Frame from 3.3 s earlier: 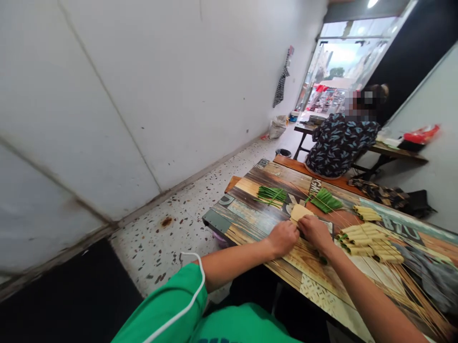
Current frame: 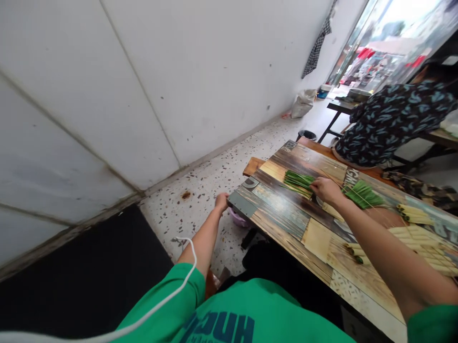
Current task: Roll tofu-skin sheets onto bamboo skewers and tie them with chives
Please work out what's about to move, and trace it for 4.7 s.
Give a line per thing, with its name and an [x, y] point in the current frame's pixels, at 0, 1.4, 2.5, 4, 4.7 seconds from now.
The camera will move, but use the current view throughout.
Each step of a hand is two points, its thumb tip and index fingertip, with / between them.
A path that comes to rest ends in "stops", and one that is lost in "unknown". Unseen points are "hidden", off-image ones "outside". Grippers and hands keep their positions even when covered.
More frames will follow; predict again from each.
small bunch of chives: hidden [290, 185] [286, 182] [294, 188] [326, 214]
left hand: [231, 196]/[232, 196] [282, 184]/[285, 184] [279, 186]/[281, 190] [292, 194]/[297, 195] [326, 218]/[322, 220]
right hand: [309, 186]/[309, 189] [300, 196]/[299, 194] [306, 185]/[304, 187] [290, 191]/[294, 197] [331, 213]/[326, 214]

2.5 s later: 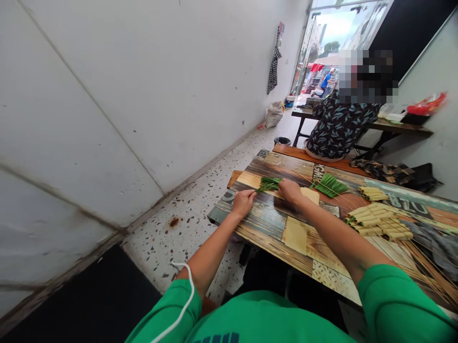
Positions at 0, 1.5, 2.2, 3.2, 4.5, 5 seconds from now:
small bunch of chives: [262, 189] [267, 192] [292, 210] [267, 200] [274, 205] [285, 210]
left hand: [255, 193]/[258, 196] [267, 198]/[272, 198] [294, 213]/[293, 216] [268, 205]/[266, 211] [281, 202]/[279, 207] [282, 215]/[279, 222]
right hand: [280, 188]/[279, 189] [263, 196]/[269, 201] [293, 208]/[294, 210] [279, 191]/[278, 194] [278, 206]/[282, 212] [286, 216]/[287, 216]

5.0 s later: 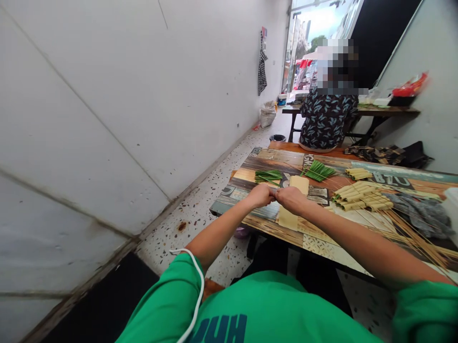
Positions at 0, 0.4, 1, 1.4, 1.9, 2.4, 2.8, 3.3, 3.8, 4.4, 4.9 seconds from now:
small bunch of chives: [276, 194] [279, 194] [286, 191] [294, 194] [296, 196] [293, 202] [294, 200] [289, 219] [289, 221] [289, 221] hidden
left hand: [273, 199]/[271, 205] [278, 199]/[276, 204] [284, 193]/[288, 194] [290, 196]/[293, 191] [288, 196]/[288, 199] [289, 196]/[295, 196] [291, 203]/[297, 200] [287, 219]/[287, 222] [285, 226]/[287, 226] [287, 223]/[286, 224] [286, 221]/[288, 220]
right hand: [277, 199]/[278, 200] [281, 198]/[282, 201] [287, 192]/[289, 195] [295, 197]/[299, 204] [296, 199]/[297, 202] [290, 196]/[295, 200] [293, 198]/[295, 200] [293, 221]/[292, 226] [292, 230]/[290, 227] [293, 222]/[291, 226] [294, 221]/[293, 225]

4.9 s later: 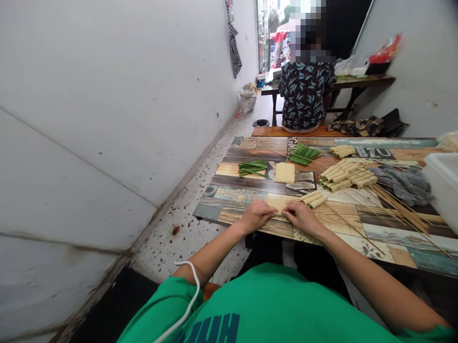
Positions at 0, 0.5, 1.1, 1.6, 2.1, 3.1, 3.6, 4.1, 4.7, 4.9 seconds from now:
tofu-skin sheet: [278, 206] [278, 205] [278, 205] [278, 204] [278, 205] [276, 199] [277, 195] [278, 198] [281, 196] [282, 196]
skewer of tofu-skin rolls: [314, 199] [314, 199] [314, 199] [314, 199] [314, 199] [314, 199] [314, 199] [313, 199] [295, 213] [293, 211]
left hand: [275, 213]/[277, 212] [276, 215]/[277, 216] [278, 214]/[275, 215] [278, 211]/[274, 214] [277, 211]/[272, 215] [275, 206]/[273, 207] [277, 199]/[275, 201] [275, 200]/[275, 200] [279, 197]/[276, 202] [279, 197]/[277, 202]
right hand: [283, 211]/[283, 216] [285, 210]/[283, 214] [278, 212]/[280, 216] [278, 211]/[282, 216] [279, 211]/[282, 214] [280, 204]/[280, 204] [278, 201]/[279, 202] [334, 213]/[332, 210] [325, 229]/[319, 226] [319, 225]/[314, 223]

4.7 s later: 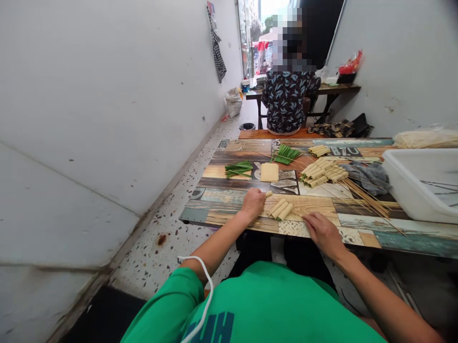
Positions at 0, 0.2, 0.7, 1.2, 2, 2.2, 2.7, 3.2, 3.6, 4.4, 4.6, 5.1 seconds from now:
skewer of tofu-skin rolls: [281, 210] [279, 208] [278, 208] [274, 205] [271, 199] stops
bamboo skewer: hidden hidden hidden hidden hidden hidden hidden [314, 197] [295, 227] [295, 231] [294, 230] [293, 227]
left hand: [265, 196]/[263, 200] [265, 196]/[263, 200] [264, 196]/[263, 201] [265, 196]/[263, 202] [271, 201]/[266, 196] [272, 207]/[267, 194] stops
right hand: [306, 221]/[301, 219] [301, 218]/[297, 218] [299, 217]/[295, 218] [294, 213]/[292, 217] [286, 208]/[284, 212] [309, 192]/[306, 195] [341, 183]/[339, 185] [321, 203]/[312, 198] [312, 246]/[301, 236] [312, 253]/[299, 241] [312, 250]/[300, 241] [308, 245]/[298, 236]

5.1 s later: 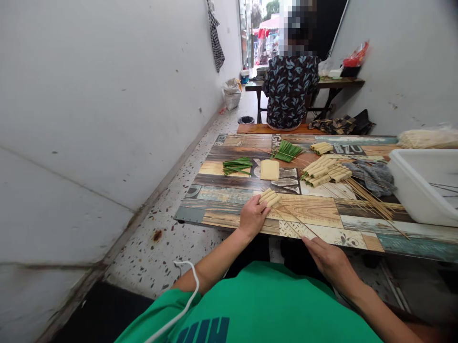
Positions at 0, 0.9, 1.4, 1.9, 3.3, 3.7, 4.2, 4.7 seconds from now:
skewer of tofu-skin rolls: [270, 198] [271, 197] [271, 197] [271, 196] [317, 171] stops
bamboo skewer: [294, 229] [285, 220] [282, 215] [279, 211] hidden hidden hidden hidden
left hand: [270, 206]/[268, 207] [269, 206]/[268, 207] [268, 205]/[268, 205] [269, 206]/[269, 207] [259, 204]/[263, 197] [260, 204]/[264, 198] [261, 205]/[266, 200] [262, 205]/[267, 201]
right hand: [309, 248]/[299, 239] [303, 236]/[290, 229] [299, 227]/[286, 221] [285, 217]/[277, 212] [342, 174]/[341, 177] [321, 180]/[323, 177] [272, 175]/[273, 178] [274, 170]/[274, 173]

